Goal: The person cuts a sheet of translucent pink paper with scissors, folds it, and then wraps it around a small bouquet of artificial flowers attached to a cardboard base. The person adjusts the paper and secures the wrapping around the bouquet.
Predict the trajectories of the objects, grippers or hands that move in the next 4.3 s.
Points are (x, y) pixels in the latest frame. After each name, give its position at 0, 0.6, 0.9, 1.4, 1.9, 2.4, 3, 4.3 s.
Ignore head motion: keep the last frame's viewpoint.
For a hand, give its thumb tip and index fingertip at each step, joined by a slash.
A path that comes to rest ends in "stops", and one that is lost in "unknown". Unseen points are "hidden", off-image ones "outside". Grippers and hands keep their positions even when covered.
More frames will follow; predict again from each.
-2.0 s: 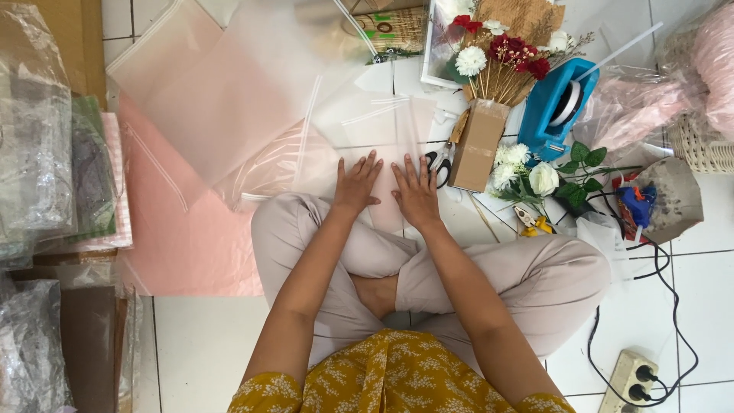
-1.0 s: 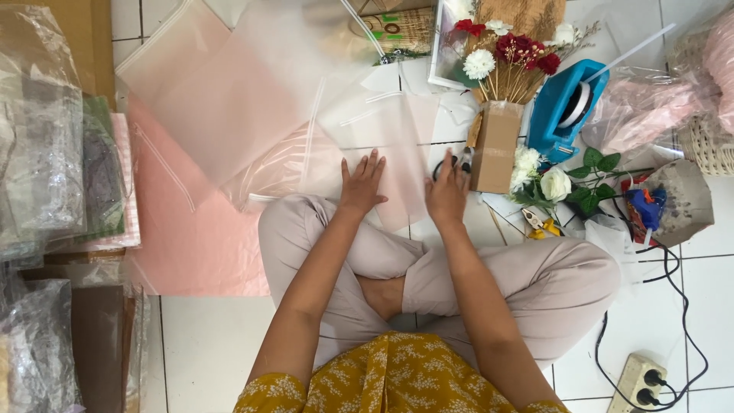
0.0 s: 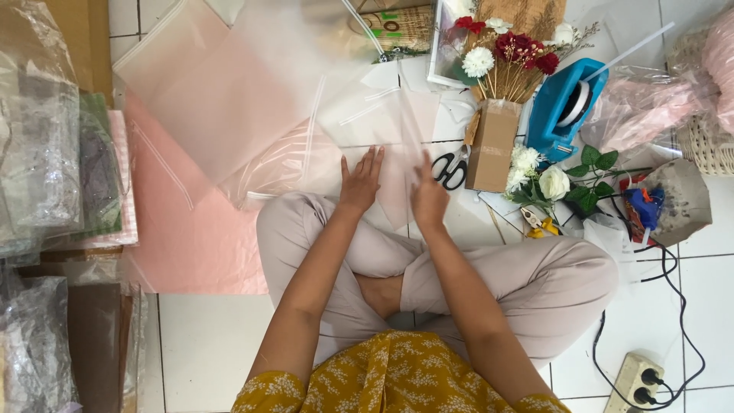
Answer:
left hand: (377, 183)/(381, 150) (377, 183)/(379, 144) (373, 178)/(378, 141) (392, 174)/(384, 144) (390, 183)/(382, 148) (393, 189)/(382, 150) (399, 189)/(389, 140) (394, 174)/(390, 135)
right hand: (418, 185)/(427, 152) (401, 188)/(407, 162) (394, 192)/(400, 169) (394, 201)/(405, 167) (400, 192)/(403, 162) (400, 195)/(395, 161) (406, 184)/(408, 151) (391, 179)/(394, 154)

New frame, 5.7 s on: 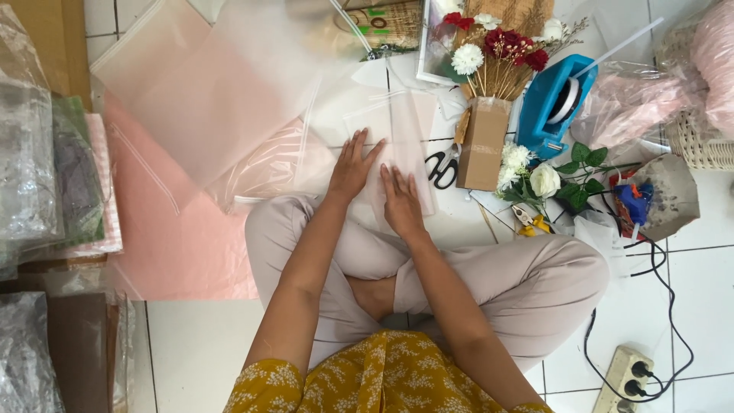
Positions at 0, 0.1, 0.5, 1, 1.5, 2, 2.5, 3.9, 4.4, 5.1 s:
translucent pink paper sheet: (390, 151) (389, 150) (388, 151) (389, 152) (386, 151) (386, 153) (387, 152) (388, 153) (392, 151) (528, 102)
left hand: (371, 162)/(382, 140) (371, 162)/(384, 142) (380, 171)/(382, 142) (380, 173)/(381, 144) (376, 176)/(377, 147) (376, 174)/(377, 145) (376, 174)/(377, 145) (375, 174)/(377, 146) (377, 173)/(378, 142) (428, 168)/(434, 144)
right hand: (391, 198)/(382, 164) (374, 201)/(378, 166) (389, 178)/(397, 151) unknown

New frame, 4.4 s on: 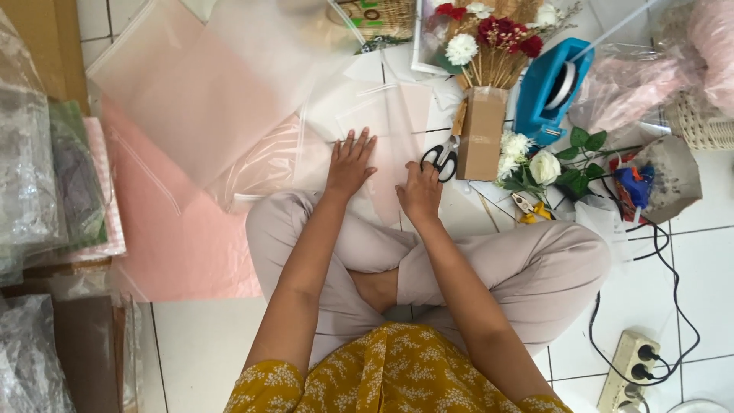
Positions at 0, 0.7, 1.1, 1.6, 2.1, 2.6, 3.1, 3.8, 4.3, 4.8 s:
translucent pink paper sheet: (390, 147) (524, 92) (536, 127) (529, 125) (537, 121) (478, 78) (465, 102) (471, 104) stops
flower bouquet on cardboard base: (490, 78) (490, 78) (511, 72) (515, 72) (518, 66) (396, 96) (398, 83) (411, 126) (411, 125) (418, 125)
left hand: (376, 169)/(375, 139) (427, 162)/(431, 138) (487, 143)/(482, 117) (484, 120)/(482, 98) (488, 101)/(490, 80) (378, 153)/(367, 129) (373, 135)/(368, 110) (390, 169)/(388, 148) (391, 173)/(393, 153) (407, 162)/(392, 134)
right hand: (401, 187)/(409, 168) (514, 166)/(520, 138) (508, 186)/(517, 157) (506, 185)/(520, 157) (512, 183)/(530, 154) (477, 158)/(484, 127) (442, 153)/(466, 127) (427, 155)/(429, 138) (438, 157)/(427, 142) (444, 160)/(438, 133)

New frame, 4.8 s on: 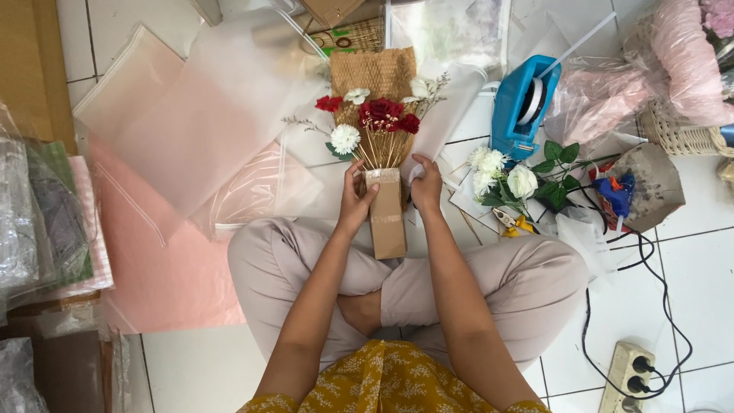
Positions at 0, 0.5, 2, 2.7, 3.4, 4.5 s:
translucent pink paper sheet: (444, 117) (427, 115) (428, 114) (427, 112) (433, 113) (427, 116)
right hand: (420, 176)/(412, 150) (408, 179)/(416, 155) (404, 180)/(403, 175) (404, 180)/(401, 171) (411, 177)/(411, 167) (408, 175)/(404, 169)

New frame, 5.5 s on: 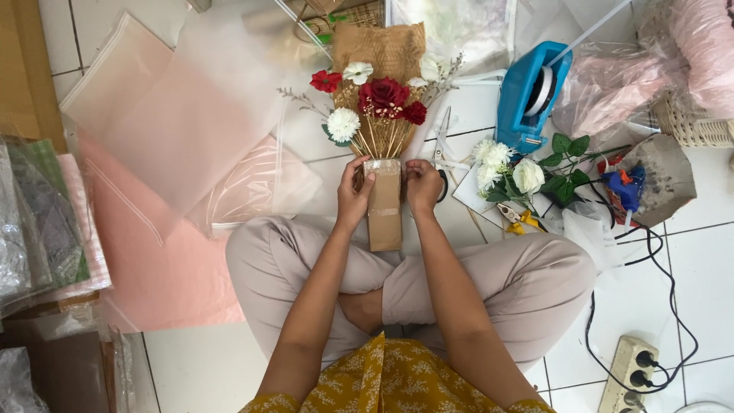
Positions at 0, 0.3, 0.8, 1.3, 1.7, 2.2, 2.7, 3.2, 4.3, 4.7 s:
left hand: (373, 172)/(368, 155) (373, 174)/(368, 158) (373, 175)/(367, 159) (375, 175)/(369, 160) (376, 176)/(370, 160) (376, 175)/(371, 160) (376, 176)/(371, 160) (375, 176)/(370, 159) (372, 181)/(369, 158) (392, 179)/(383, 161)
right hand: (411, 170)/(407, 163) (409, 168)/(406, 161) (409, 169)/(407, 162) (405, 169)/(411, 164) (406, 165)/(411, 163) (404, 165)/(406, 162) (404, 167)/(405, 163) (403, 169)/(403, 165) (390, 174)/(398, 167) (393, 175)/(397, 165)

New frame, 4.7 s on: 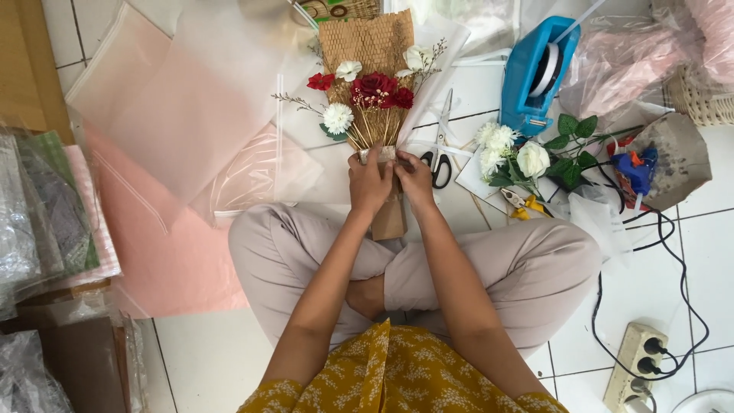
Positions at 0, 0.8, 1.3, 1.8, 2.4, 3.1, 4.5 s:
translucent pink paper sheet: (434, 85) (410, 75) (403, 77) (401, 79) (432, 84) (426, 83) (442, 87)
flower bouquet on cardboard base: (376, 126) (370, 124) (369, 124) (368, 125) (388, 123) (381, 126) (394, 127)
left hand: (390, 165)/(381, 146) (390, 158)/(368, 148) (388, 155)/(365, 149) (387, 153)/(364, 148) (399, 161)/(379, 151) (395, 161)/(373, 152) (408, 166)/(384, 156)
right hand: (392, 161)/(397, 151) (399, 165)/(390, 150) (392, 164)/(392, 151) (387, 164)/(391, 152) (549, 100)/(559, 92) (534, 126)/(534, 139) (451, 154)/(449, 148)

